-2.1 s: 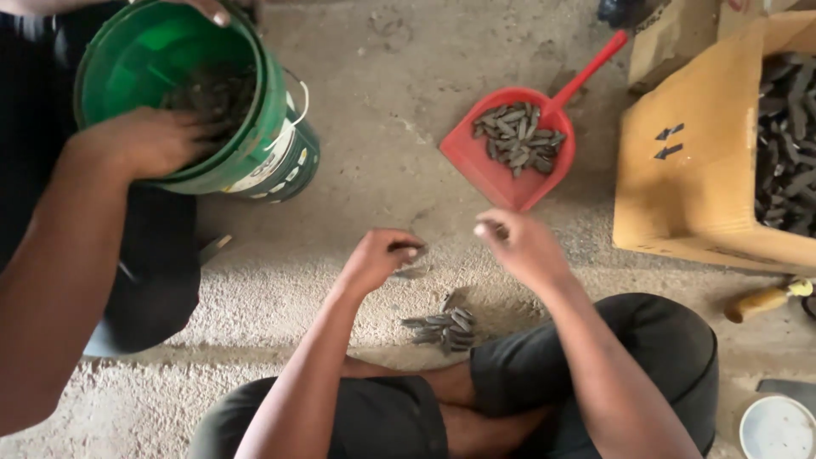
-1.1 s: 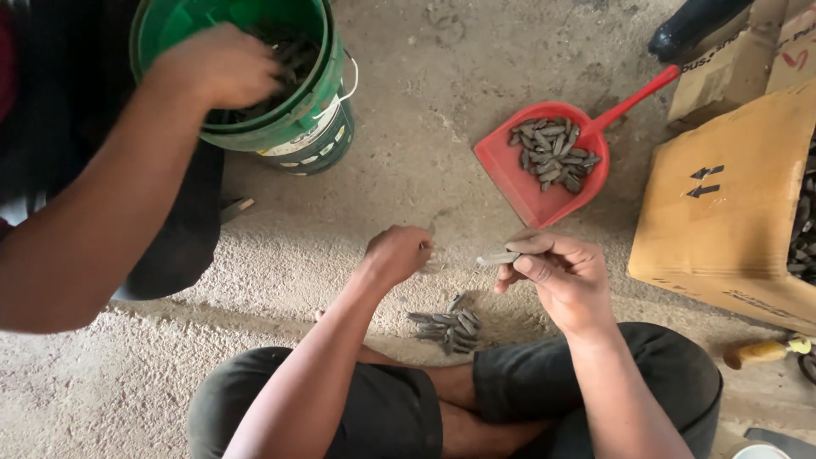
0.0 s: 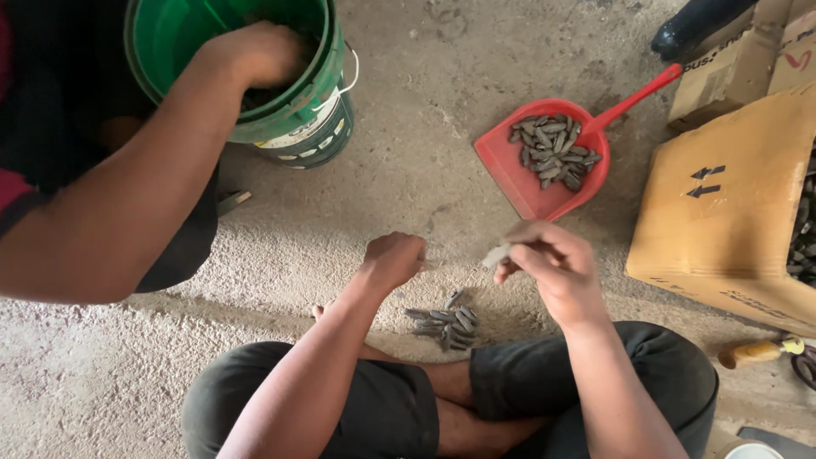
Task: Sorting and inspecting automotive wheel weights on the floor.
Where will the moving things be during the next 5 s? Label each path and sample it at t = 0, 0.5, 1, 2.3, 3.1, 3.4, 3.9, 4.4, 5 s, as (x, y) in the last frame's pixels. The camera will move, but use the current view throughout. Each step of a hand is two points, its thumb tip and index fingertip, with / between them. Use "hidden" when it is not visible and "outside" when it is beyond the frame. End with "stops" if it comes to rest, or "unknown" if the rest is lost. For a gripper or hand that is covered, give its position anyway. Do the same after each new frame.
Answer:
light gray wheel weight: (497, 255) outside hidden hidden hidden hidden hidden hidden hidden
dark gray wheel weight: (428, 265) hidden hidden (478, 221) (503, 234) (504, 238) (499, 241) (482, 247) (589, 206)
left hand: (420, 263)/(418, 261) (411, 255)/(416, 252) (405, 251)/(410, 250) (466, 219)/(478, 214) (484, 235)/(496, 226) (484, 239)/(495, 228) (482, 246)/(491, 235) (471, 248)/(476, 243) (447, 253)/(450, 249)
right hand: (520, 252)/(511, 247) outside/(798, 213) (507, 231)/(507, 223) (506, 225)/(502, 237) (535, 231)/(522, 239) (537, 237)/(527, 250) (534, 239)/(523, 250) (501, 247)/(501, 259) (584, 201)/(571, 207)

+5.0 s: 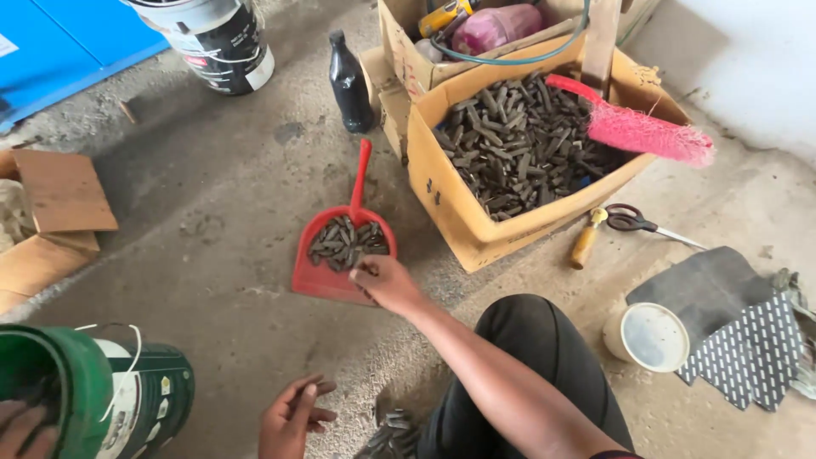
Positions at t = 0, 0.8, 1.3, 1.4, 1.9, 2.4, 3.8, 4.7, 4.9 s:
handful of gray wheel weights: (390, 436) (390, 436) (358, 411) (359, 413) (378, 386) hidden (338, 385) (324, 384) (333, 388)
left hand: (311, 386)/(318, 377) (315, 369)/(306, 358) (312, 362)/(297, 353) (312, 363)/(299, 355) (361, 393)/(357, 384) (367, 394)/(362, 387) (328, 346)/(353, 356) (314, 352)/(325, 342) (326, 355)/(343, 346)
right hand: (352, 273)/(355, 280) (377, 294)/(365, 261) (369, 412)/(361, 404) (377, 399)/(366, 388) (396, 375)/(390, 363) (372, 387)/(360, 367) (366, 366)/(363, 361) (369, 343)/(369, 331) (372, 343)/(368, 333)

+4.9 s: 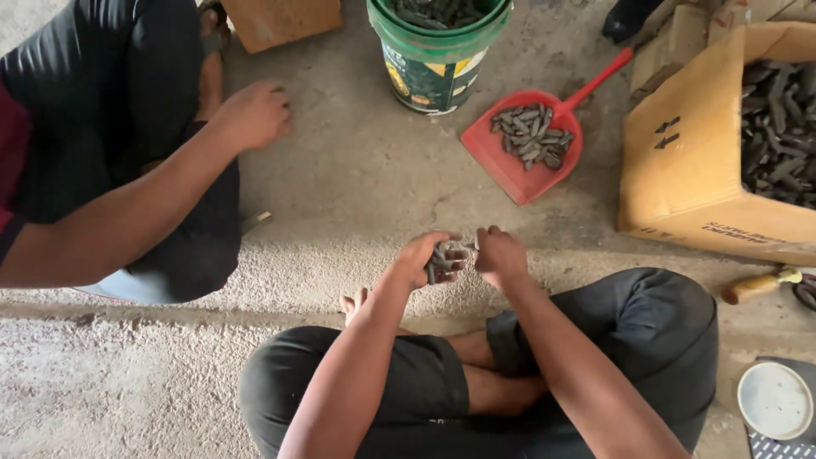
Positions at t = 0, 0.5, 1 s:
small gray wheel weight: (471, 246) (500, 232) hidden
left hand: (446, 234)/(461, 237) (451, 239)/(467, 248) (453, 236)/(449, 260)
right hand: (483, 252)/(484, 242) (482, 234)/(489, 230) (536, 127)/(537, 114)

